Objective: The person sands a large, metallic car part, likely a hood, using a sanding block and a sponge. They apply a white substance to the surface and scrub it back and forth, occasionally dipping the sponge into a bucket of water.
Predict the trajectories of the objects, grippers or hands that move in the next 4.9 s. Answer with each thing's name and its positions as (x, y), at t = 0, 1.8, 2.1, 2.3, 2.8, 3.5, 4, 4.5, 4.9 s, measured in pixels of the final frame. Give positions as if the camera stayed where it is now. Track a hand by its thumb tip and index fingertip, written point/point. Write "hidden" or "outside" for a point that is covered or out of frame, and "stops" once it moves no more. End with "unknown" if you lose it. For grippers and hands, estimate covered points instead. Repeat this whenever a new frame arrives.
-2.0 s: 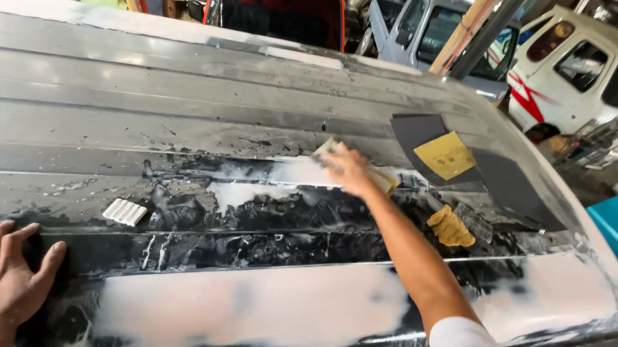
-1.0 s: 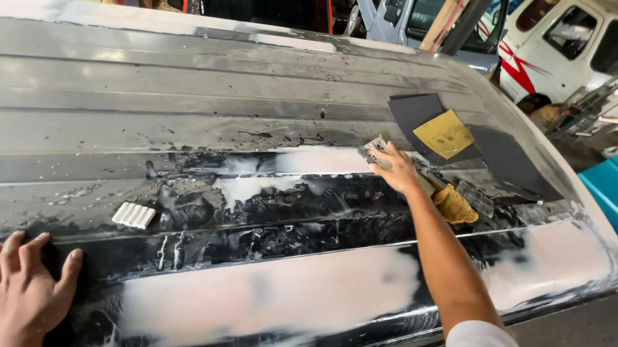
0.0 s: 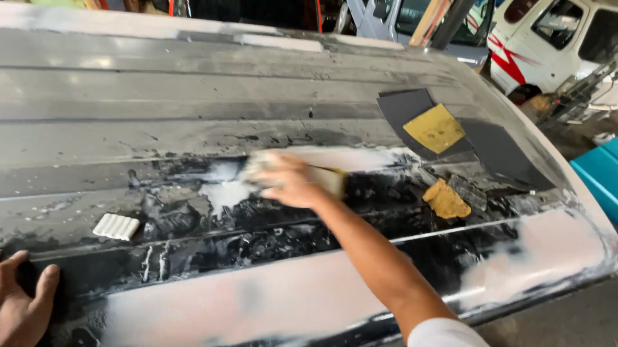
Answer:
sandpaper-wrapped sanding block: (293, 177) (360, 192) (290, 198) (396, 183) (394, 179) (282, 184) (333, 180) (383, 184) (386, 190)
right hand: (277, 191)/(265, 174) (326, 174)/(328, 162) (270, 191)/(271, 177) (359, 162)/(362, 160) (359, 150)/(367, 145) (253, 175)/(256, 158) (303, 174)/(298, 166) (347, 160)/(351, 156) (345, 171)/(353, 166)

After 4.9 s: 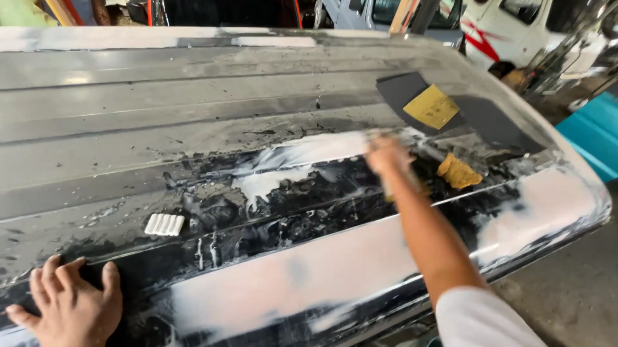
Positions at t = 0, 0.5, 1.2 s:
sandpaper-wrapped sanding block: (395, 166) (403, 171) (293, 167)
right hand: (356, 152)/(362, 147) (372, 150)/(378, 141) (280, 184)/(265, 167)

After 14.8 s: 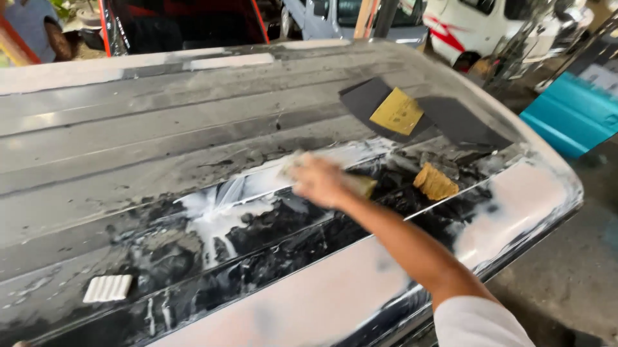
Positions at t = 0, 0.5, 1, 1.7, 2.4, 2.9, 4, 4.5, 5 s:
sandpaper-wrapped sanding block: (328, 180) (270, 204) (309, 242) (280, 290) (162, 221) (248, 203) (255, 206) (315, 191) (321, 178)
yellow-brown sponge: (435, 182) (435, 182) (435, 182) (430, 181) (242, 152) (280, 138) (410, 177) (410, 178) (415, 179)
right hand: (298, 180)/(291, 166) (254, 195)/(234, 194) (289, 221)/(273, 198) (407, 188)/(415, 165) (230, 154)/(226, 144) (279, 141)/(272, 140) (405, 179)/(403, 169) (407, 179)/(405, 170) (410, 178)/(409, 170)

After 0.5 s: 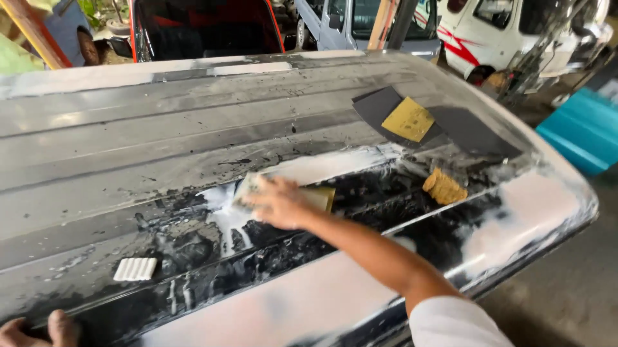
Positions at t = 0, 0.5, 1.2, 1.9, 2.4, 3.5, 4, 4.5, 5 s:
sandpaper-wrapped sanding block: (284, 197) (320, 231) (291, 274) (189, 203) (263, 195) (269, 200) (326, 189) (332, 177) (319, 176)
yellow-brown sponge: (444, 187) (444, 187) (438, 183) (262, 146) (297, 135) (418, 180) stops
left hand: (67, 308)/(32, 322) (61, 309)/(13, 310) (277, 271)/(285, 257) (215, 208)/(179, 197) (307, 188)/(290, 168) (302, 199)/(294, 177) (352, 192)/(344, 172) (352, 178)/(350, 162) (345, 182)/(341, 163)
right hand: (270, 188)/(251, 186) (303, 209)/(288, 189) (415, 189)/(424, 167) (250, 148)/(247, 139) (295, 138)/(288, 137) (413, 181)/(412, 172) (415, 181)/(414, 173) stops

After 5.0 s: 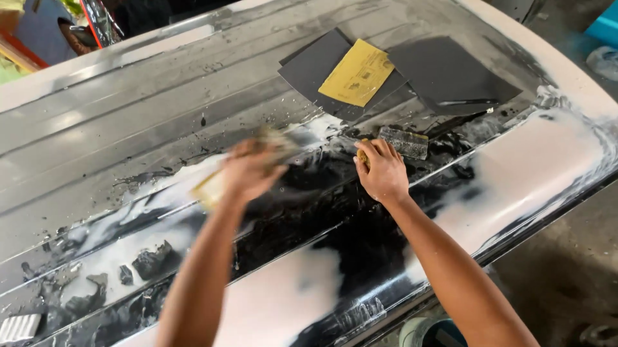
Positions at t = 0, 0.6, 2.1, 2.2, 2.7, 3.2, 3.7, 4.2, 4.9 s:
sandpaper-wrapped sanding block: (243, 171) (174, 201) (220, 185) (148, 215) (168, 209) (196, 202) (252, 168) (285, 153) (197, 201)
left hand: (276, 171)/(270, 149) (224, 184)/(205, 167) (260, 176)/(252, 153) (203, 194)/(186, 174) (215, 187)/(201, 169) (240, 182)/(230, 168) (289, 162)/(281, 147) (313, 152)/(303, 131) (244, 181)/(228, 168)

